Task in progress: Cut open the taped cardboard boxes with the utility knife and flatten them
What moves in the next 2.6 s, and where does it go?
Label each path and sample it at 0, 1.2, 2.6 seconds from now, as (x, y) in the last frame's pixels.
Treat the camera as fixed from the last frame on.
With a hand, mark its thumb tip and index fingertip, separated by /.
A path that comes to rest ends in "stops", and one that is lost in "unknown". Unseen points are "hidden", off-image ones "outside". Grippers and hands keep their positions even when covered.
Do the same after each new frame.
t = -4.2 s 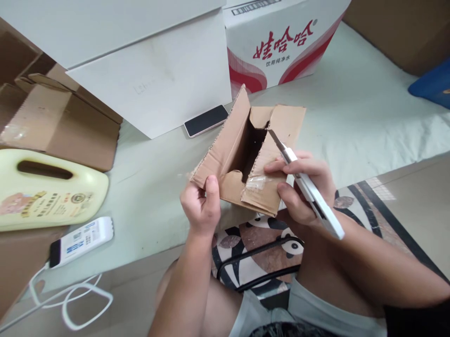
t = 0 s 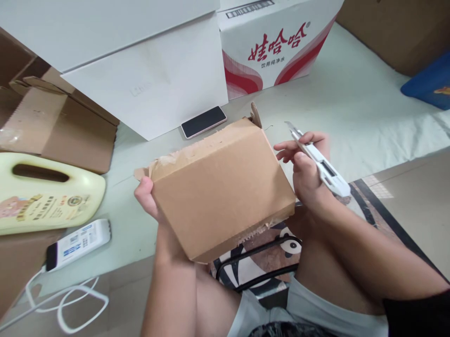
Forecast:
small brown cardboard box: (221, 192) (225, 196) (209, 184)
white utility knife: (322, 165) (306, 164) (294, 170)
left hand: (147, 175)/(159, 186) (153, 175)/(171, 177) unknown
right hand: (294, 153)/(302, 146) (277, 157)/(287, 147) (266, 174)/(275, 155)

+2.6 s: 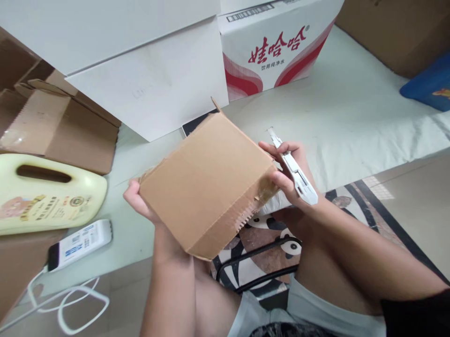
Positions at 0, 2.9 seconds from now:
white utility knife: (294, 171) (292, 141)
right hand: (266, 175)/(275, 156) (265, 166)/(270, 151)

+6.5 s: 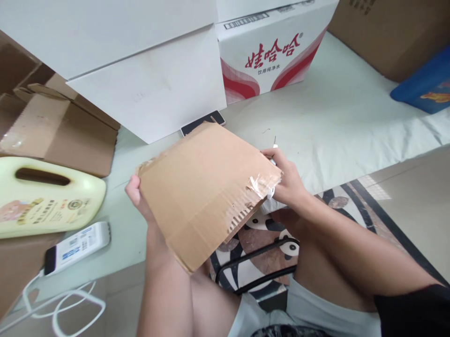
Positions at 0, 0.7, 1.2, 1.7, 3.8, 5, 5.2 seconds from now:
small brown cardboard box: (207, 192) (198, 192) (192, 188) (200, 174) (197, 175) outside (301, 60)
white utility knife: (274, 168) (272, 169) (275, 173) (238, 221) (294, 164) outside outside
right hand: (253, 177)/(255, 159) (248, 180)/(250, 158) (259, 174)/(263, 162) (230, 207)/(228, 197) (262, 155)/(270, 164) outside (403, 15)/(426, 25)

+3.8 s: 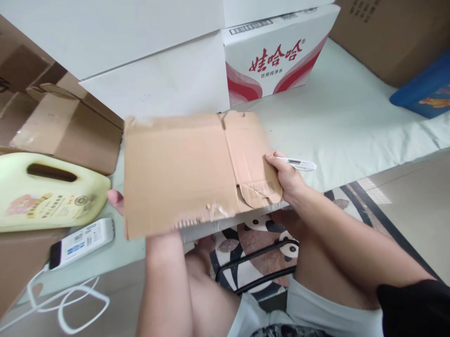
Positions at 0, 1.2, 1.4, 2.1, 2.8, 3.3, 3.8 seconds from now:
small brown cardboard box: (200, 173) outside (314, 61) stops
white utility knife: (295, 164) outside outside (188, 158) outside (40, 99) (239, 274)
small brown cardboard box: (69, 131) (69, 131) (69, 131) (69, 131) (83, 143) (103, 128) (186, 211)
left hand: (99, 183)/(137, 157) (164, 173)/(179, 173) (164, 173)/(180, 174) (83, 213)/(103, 213) (72, 217)/(93, 217) (36, 258)/(58, 263) (57, 217)/(52, 202)
right hand: (264, 155)/(272, 164) outside (399, 25)/(421, 35) (191, 167)/(181, 165) (36, 163)/(29, 166) (77, 125)/(58, 130) (205, 231)/(197, 266)

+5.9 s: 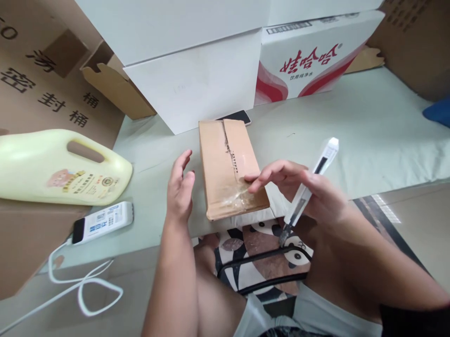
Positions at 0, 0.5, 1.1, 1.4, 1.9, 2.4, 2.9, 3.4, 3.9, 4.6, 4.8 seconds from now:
white utility knife: (309, 187) (308, 184) (319, 182) (333, 200) (300, 172) (282, 181) (272, 183) (265, 183) (274, 172) (283, 170) (289, 166)
small brown cardboard box: (231, 167) (233, 170) (230, 178) (230, 178) (211, 169) (208, 166) (209, 165) (210, 165) (208, 158) (229, 150) (229, 149)
left hand: (196, 171)/(191, 154) (212, 195)/(220, 167) (225, 203)/(231, 174) (221, 201)/(227, 174) (192, 187)/(196, 167) (183, 186)/(184, 166) (185, 185)/(185, 165) (188, 183)/(188, 164) (192, 179)/(189, 162) (201, 164)/(213, 159) (209, 170)/(211, 154)
right hand: (296, 172)/(264, 181) (312, 155)/(267, 182) (271, 169)/(269, 173) (274, 192)/(277, 201) (273, 153)/(268, 153) (253, 176)/(262, 174) (250, 178)/(260, 175) (249, 183)/(256, 177) (253, 172)/(265, 165) (256, 171)/(272, 158) (262, 165)/(280, 153)

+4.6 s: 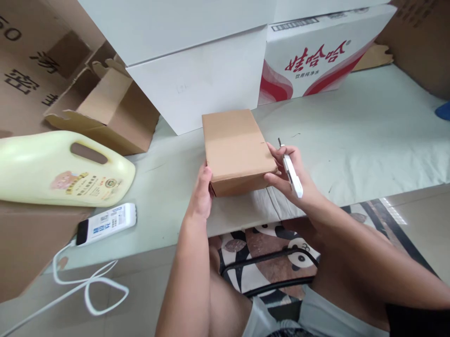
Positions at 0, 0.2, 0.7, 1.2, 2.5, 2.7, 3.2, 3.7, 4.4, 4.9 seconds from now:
white utility knife: (291, 172) (298, 167) (294, 169) (304, 162) (314, 168) (313, 171) (324, 165) (309, 163) (296, 172) (300, 167)
small brown cardboard box: (238, 152) (238, 151) (241, 151) (249, 147) (255, 141) (255, 144) (253, 146) (252, 149) (244, 151) (246, 151)
left hand: (205, 166)/(218, 160) (214, 172)/(216, 155) (209, 170)/(215, 156) (226, 172)/(215, 154) (218, 179)/(218, 163) (212, 177)/(217, 164) (212, 174)/(215, 159) (209, 167)/(210, 161) (205, 166)/(205, 165) (203, 169)/(202, 164)
right hand: (263, 173)/(279, 159) (269, 167)/(288, 154) (265, 173)/(284, 160) (272, 161)/(298, 152) (288, 157)/(304, 154) (286, 161)/(303, 157) (295, 154)/(302, 155) (286, 155)/(296, 158) (278, 162)/(285, 165) (277, 161)/(288, 165)

